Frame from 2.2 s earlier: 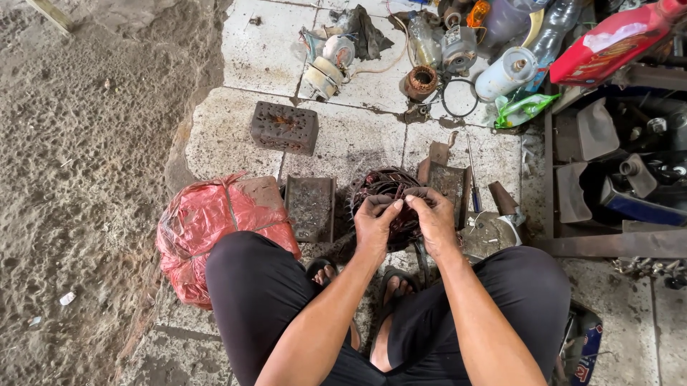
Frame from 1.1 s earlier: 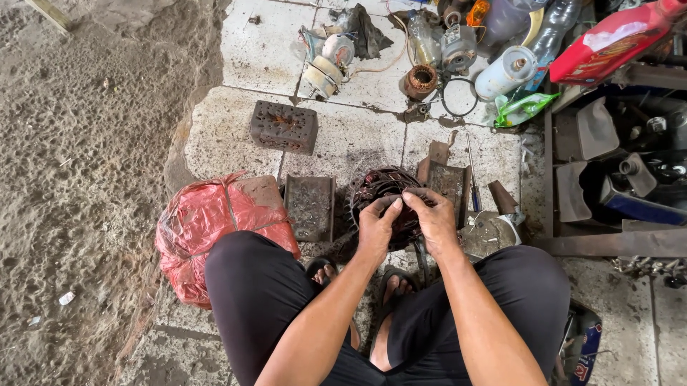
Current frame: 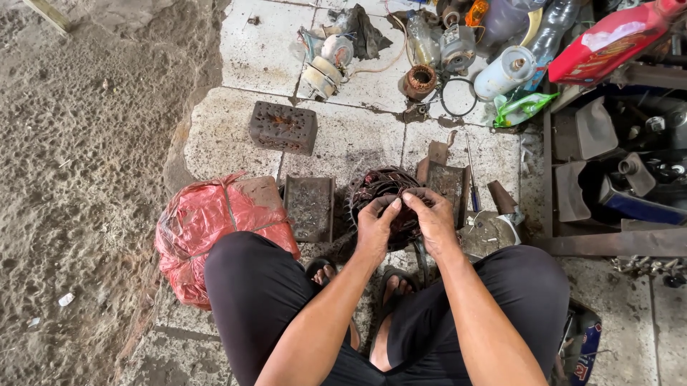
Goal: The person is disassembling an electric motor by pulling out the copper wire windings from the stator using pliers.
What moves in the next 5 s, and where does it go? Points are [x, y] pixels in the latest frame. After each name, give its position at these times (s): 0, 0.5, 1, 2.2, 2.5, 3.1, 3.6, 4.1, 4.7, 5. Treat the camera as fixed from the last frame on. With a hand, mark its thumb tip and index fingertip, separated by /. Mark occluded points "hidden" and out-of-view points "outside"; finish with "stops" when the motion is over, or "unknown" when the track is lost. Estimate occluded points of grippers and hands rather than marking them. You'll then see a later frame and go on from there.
bundle of copper wire: hidden hidden hidden hidden hidden hidden [407, 212] [443, 234] stops
left hand: [399, 198]/[396, 197] [398, 198]/[396, 197] [401, 199]/[398, 197] [405, 201]/[400, 199] [406, 202]/[399, 199] [404, 201]/[399, 198] [403, 215]/[401, 222] [365, 210]/[362, 208] [391, 240]/[369, 252] [395, 236]/[393, 252]
right hand: [405, 197]/[407, 191] [404, 197]/[406, 192] [406, 200]/[406, 193] [411, 200]/[409, 196] [409, 200]/[408, 193] [406, 197]/[408, 193] [409, 199]/[402, 187] [381, 276]/[388, 271] [383, 263]/[386, 264] [393, 252]/[387, 262]

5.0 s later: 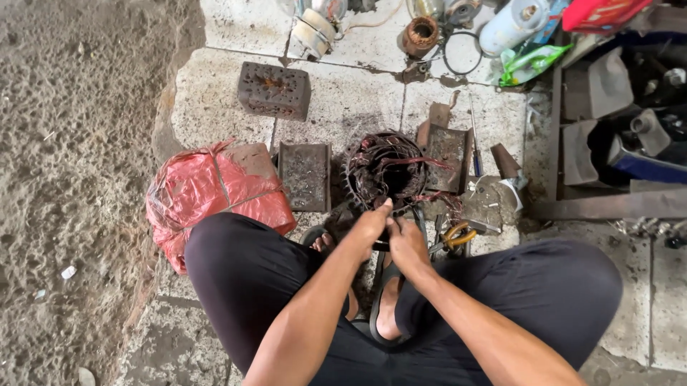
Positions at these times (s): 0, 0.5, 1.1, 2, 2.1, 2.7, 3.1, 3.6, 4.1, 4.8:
yellow-handled pliers: [456, 235] [456, 235] [456, 235] [456, 235] [456, 235] [450, 244] [447, 250] [441, 254] [430, 227] [432, 218]
bundle of copper wire: [441, 199] [441, 199] [403, 169] [433, 174] stops
left hand: [391, 203]/[389, 219] [389, 200]/[393, 215] [366, 179]/[361, 181] [401, 187]/[392, 177] [394, 181]/[388, 170] [386, 170]/[385, 158] [389, 163]/[382, 160] [403, 205]/[391, 203] [393, 209]/[382, 209] [395, 205]/[384, 205]
right hand: [388, 219]/[383, 230] [392, 212]/[381, 229] [402, 173]/[412, 180] [495, 255]/[496, 253] [459, 288]/[464, 287] [459, 252]/[448, 232] [459, 256]/[457, 251] [433, 259]/[437, 263] [432, 241]/[431, 244] [438, 231]/[436, 234]

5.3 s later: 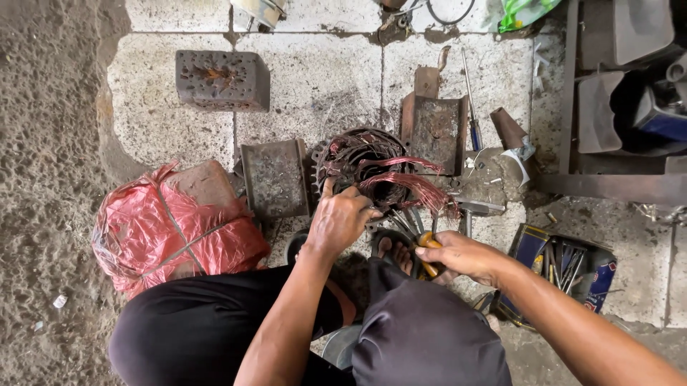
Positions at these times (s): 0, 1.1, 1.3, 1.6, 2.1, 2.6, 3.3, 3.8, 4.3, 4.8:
yellow-handled pliers: [420, 242] [411, 239] [407, 235] [408, 238] [399, 241] [393, 240] [392, 240] [397, 246] [436, 261] [396, 242]
left hand: [377, 215]/[368, 209] [375, 218]/[364, 212] [375, 219]/[364, 213] [374, 228]/[366, 214] [371, 228]/[363, 214] [371, 233]/[361, 212] [371, 233]/[363, 213] [365, 229]/[360, 211] [362, 226]/[358, 212] [355, 225]/[346, 219]
right hand: [424, 253]/[425, 255] [416, 245]/[418, 248] [406, 242]/[408, 247] [403, 238]/[407, 248] [391, 256]/[394, 260] [380, 255]/[395, 254] [377, 253]/[391, 245] [380, 262]/[397, 269] [426, 278]/[434, 256] [389, 259]/[406, 255]

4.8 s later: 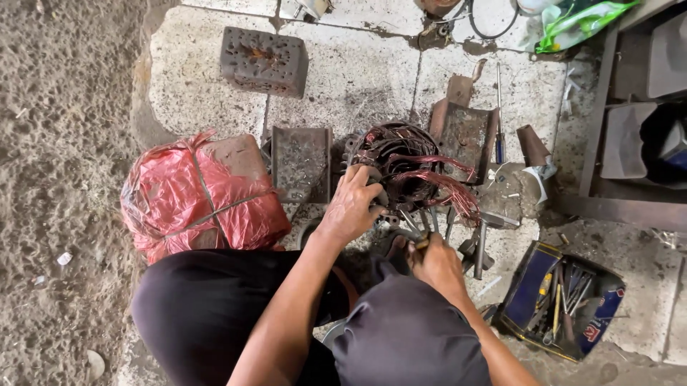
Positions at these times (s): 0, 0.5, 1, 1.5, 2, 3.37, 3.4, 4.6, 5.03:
yellow-handled pliers: [418, 236] [407, 230] [408, 230] [406, 227] [470, 254] [477, 207] stops
bundle of copper wire: [453, 190] [453, 190] [453, 190] [453, 190] [453, 190] [460, 216] [460, 218] [437, 222] [424, 212]
left hand: [384, 212]/[378, 204] [381, 218]/[378, 207] [382, 219]/[383, 191] [379, 208]/[382, 181] [439, 237]/[432, 229] [442, 209]/[426, 199] [442, 211]/[424, 201] [357, 187]/[371, 167] [421, 229]/[409, 183]
right hand: [408, 252]/[424, 251] [391, 240]/[403, 240] [394, 240]/[404, 240] [393, 240]/[404, 234] [465, 254]/[480, 235] [454, 230]/[467, 219] [455, 230]/[468, 219] [436, 239]/[444, 217] [432, 234]/[435, 198]

